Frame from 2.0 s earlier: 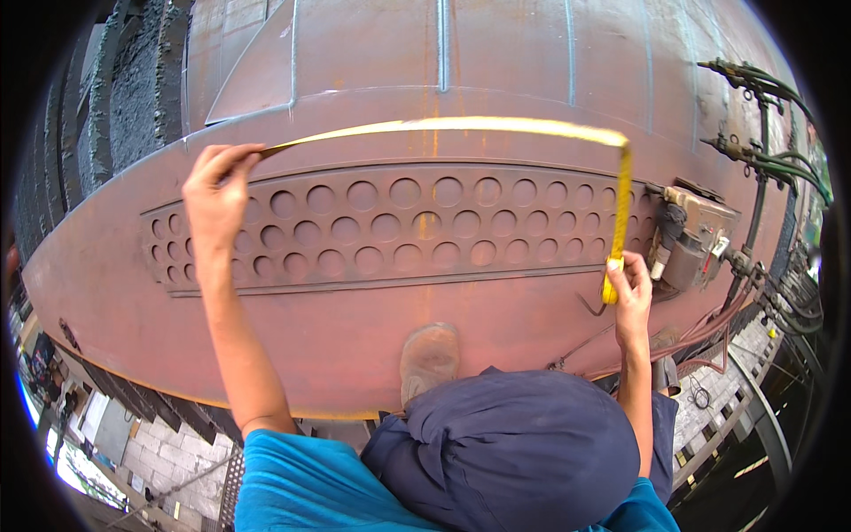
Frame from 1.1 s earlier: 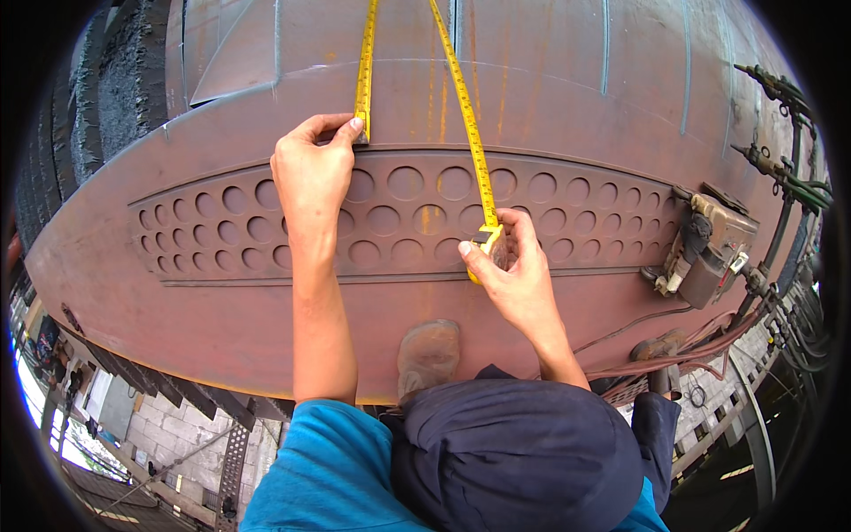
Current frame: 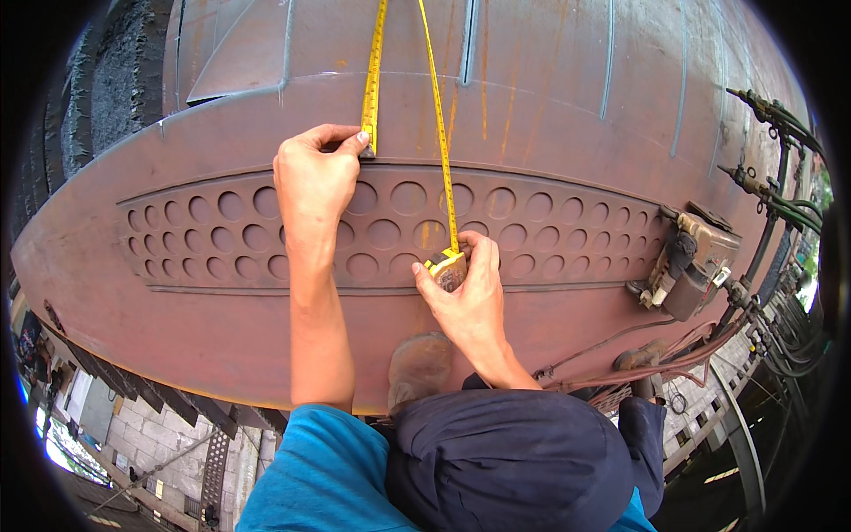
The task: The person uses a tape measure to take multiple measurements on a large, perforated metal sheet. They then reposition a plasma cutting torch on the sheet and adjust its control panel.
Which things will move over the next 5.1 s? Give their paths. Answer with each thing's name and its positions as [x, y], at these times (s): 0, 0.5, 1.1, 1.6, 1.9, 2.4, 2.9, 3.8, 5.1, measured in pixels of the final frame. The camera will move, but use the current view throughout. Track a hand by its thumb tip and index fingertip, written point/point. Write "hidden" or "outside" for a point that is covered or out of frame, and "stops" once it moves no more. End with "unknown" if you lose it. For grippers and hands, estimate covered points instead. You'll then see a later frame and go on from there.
yellow tape measure: [447, 269] [442, 280] [439, 284] [440, 286] [440, 286] [438, 286] [452, 281] [510, 290] [503, 292]
left hand: [360, 136]/[353, 131] [356, 138]/[351, 137] [357, 139]/[351, 139] [356, 141]/[352, 139] [356, 140]/[352, 138] [356, 141]/[352, 140] [373, 132]/[365, 130] [490, 146]/[472, 141] [485, 146]/[470, 142]
right hand: [420, 269]/[462, 238] [416, 280]/[457, 251] [413, 285]/[454, 256] [413, 286]/[454, 258] [414, 285]/[455, 257] [412, 284]/[454, 257] [424, 279]/[467, 250] [486, 284]/[519, 263] [477, 289]/[510, 266]

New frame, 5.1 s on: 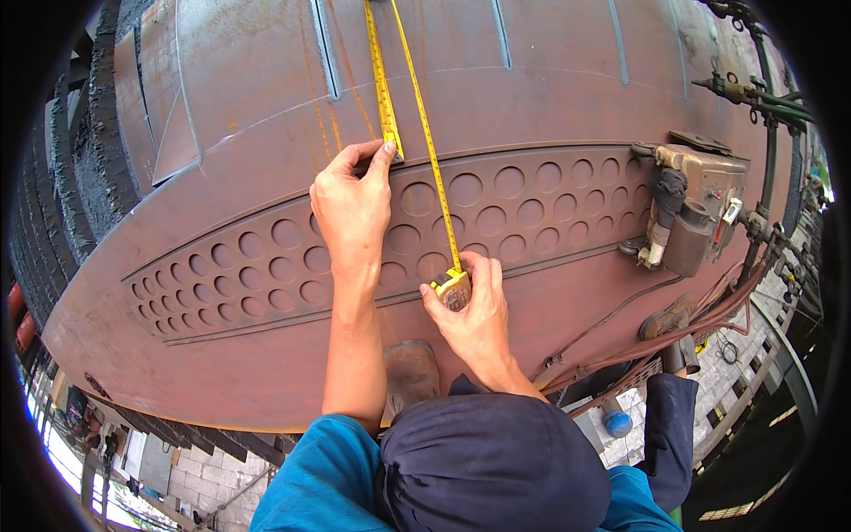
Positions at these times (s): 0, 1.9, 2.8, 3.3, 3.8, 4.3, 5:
yellow tape measure: [452, 289] hidden hidden hidden hidden outside outside
portable torch cutting machine with hoses: [695, 206] [695, 206] [693, 208] [687, 188] [680, 185] [639, 217] [522, 265]
left hand: [386, 146]/[377, 147] [425, 235]/[438, 214] [201, 424]/[194, 409] [279, 480]/[266, 456] [291, 418]/[303, 399] [398, 355]/[421, 322] [220, 408]/[225, 378]
right hand: [429, 290]/[463, 258] [746, 450]/[744, 434] [706, 276]/[716, 271] [672, 186]/[690, 184] [663, 178]/[687, 174] [596, 249]/[639, 211] [364, 376]/[404, 308]

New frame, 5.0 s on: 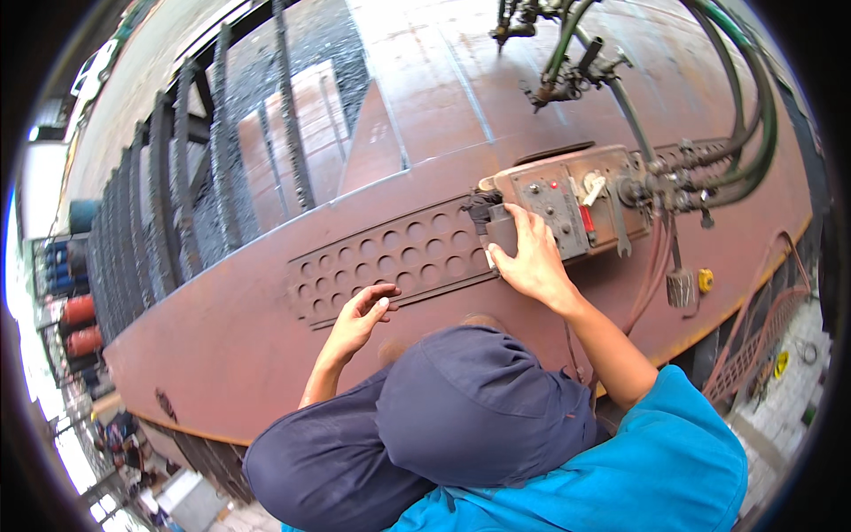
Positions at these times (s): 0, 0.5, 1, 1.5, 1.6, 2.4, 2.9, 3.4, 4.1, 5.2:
portable torch cutting machine with hoses: [565, 206] [507, 221] [458, 247] [491, 240] [479, 243] [458, 248] [443, 254] [444, 253] [440, 247] [394, 209]
left hand: [387, 299]/[394, 287] [406, 293]/[414, 281] [424, 256]/[451, 255] [380, 277]/[401, 272] [371, 281]/[390, 275] [364, 284]/[381, 292] [366, 286]/[382, 295] [366, 285]/[382, 292] [368, 287]/[384, 297] [375, 298]/[392, 296]
right hand: [497, 249]/[513, 206] [487, 271]/[485, 218] [453, 288]/[446, 230] [725, 251]/[713, 270] [706, 213]/[694, 216] [627, 194]/[631, 184] [640, 189]/[645, 187] [642, 188]/[648, 191] [644, 187]/[652, 197] [646, 192]/[660, 216]

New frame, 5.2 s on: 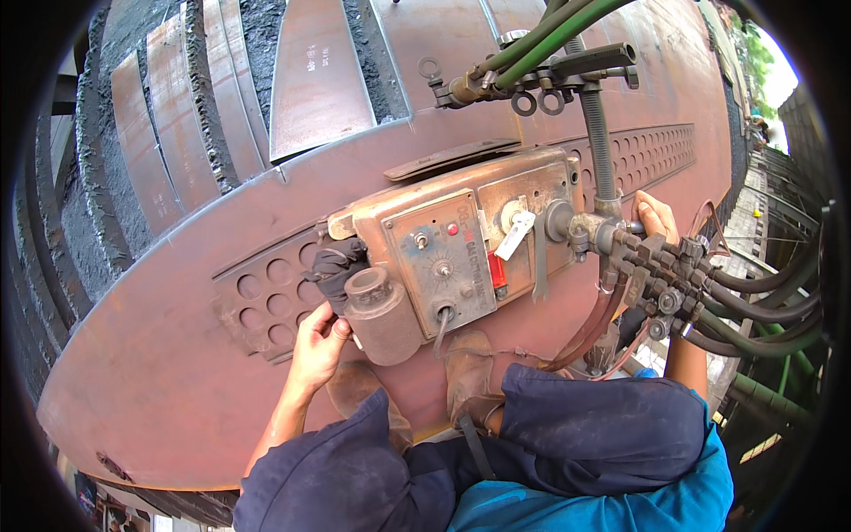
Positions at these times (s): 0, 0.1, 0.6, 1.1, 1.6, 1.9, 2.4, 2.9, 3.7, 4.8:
portable torch cutting machine with hoses: [459, 250] [463, 251] [459, 244] [458, 246] [459, 249] [460, 247] [459, 249] [458, 234] [430, 265] [510, 203]
left hand: [348, 319]/[356, 303] [351, 316]/[360, 306] [474, 3]/[462, 15] [537, 34]/[521, 39] [533, 37]/[506, 40] [532, 38]/[502, 40] [534, 7]/[487, 49] [305, 155]/[278, 196] [359, 269]/[356, 271] [211, 391]/[212, 390]
right hand: [641, 202]/[644, 221] [643, 201]/[646, 220] [635, 196]/[638, 213] [638, 197]/[641, 214] [642, 198]/[642, 216] [641, 198]/[641, 216] [637, 203]/[642, 213] [639, 194]/[645, 210] [408, 312]/[471, 262] [468, 231]/[533, 212]

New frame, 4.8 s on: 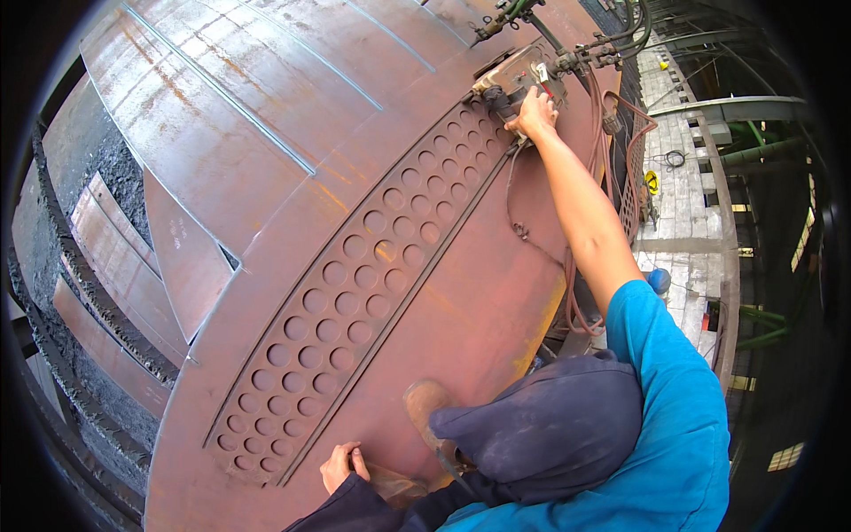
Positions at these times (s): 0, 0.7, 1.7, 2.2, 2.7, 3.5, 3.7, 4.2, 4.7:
portable torch cutting machine with hoses: [520, 93] [522, 91] [461, 166] [389, 303] [355, 350] [355, 364] stops
small red lighter: [522, 154] [522, 154] [522, 154] [522, 154] [522, 154] [352, 279] [346, 264] [371, 342] [417, 402]
left hand: [356, 452]/[356, 448] [354, 442]/[357, 440] [370, 455]/[370, 451] [325, 423]/[325, 405] [281, 431]/[295, 409] [297, 441]/[286, 414] [299, 436]/[287, 409] [292, 437]/[283, 412] [272, 434]/[289, 413]
right hand: [506, 128]/[534, 91] [513, 123]/[537, 90] [439, 234]/[476, 175] [400, 409]/[376, 329] [604, 290]/[600, 267] [426, 379]/[413, 367] [394, 347]/[387, 335] [410, 414]/[401, 405] [438, 453]/[441, 438]

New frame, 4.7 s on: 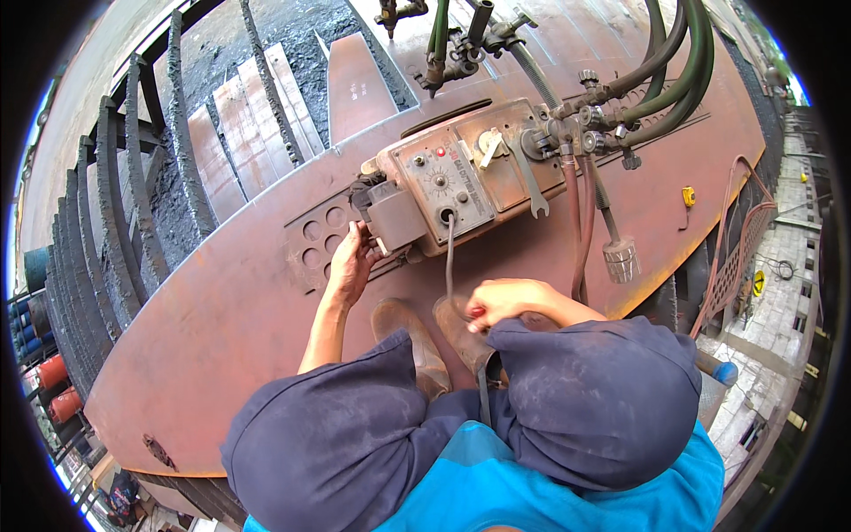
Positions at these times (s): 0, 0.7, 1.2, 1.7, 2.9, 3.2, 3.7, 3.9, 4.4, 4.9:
small red lighter: [476, 313] [550, 251] [605, 200] hidden hidden [643, 233] hidden hidden hidden hidden
left hand: [358, 224]/[380, 221] [352, 223]/[376, 214] [366, 157]/[368, 163] [557, 75]/[531, 109] [608, 128]/[580, 147] [617, 129]/[591, 144] unknown
right hand: [473, 326]/[482, 318] [579, 258]/[558, 270] [650, 156]/[615, 179] [633, 159]/[588, 170] [655, 175]/[620, 183] [678, 207]/[649, 197] unknown

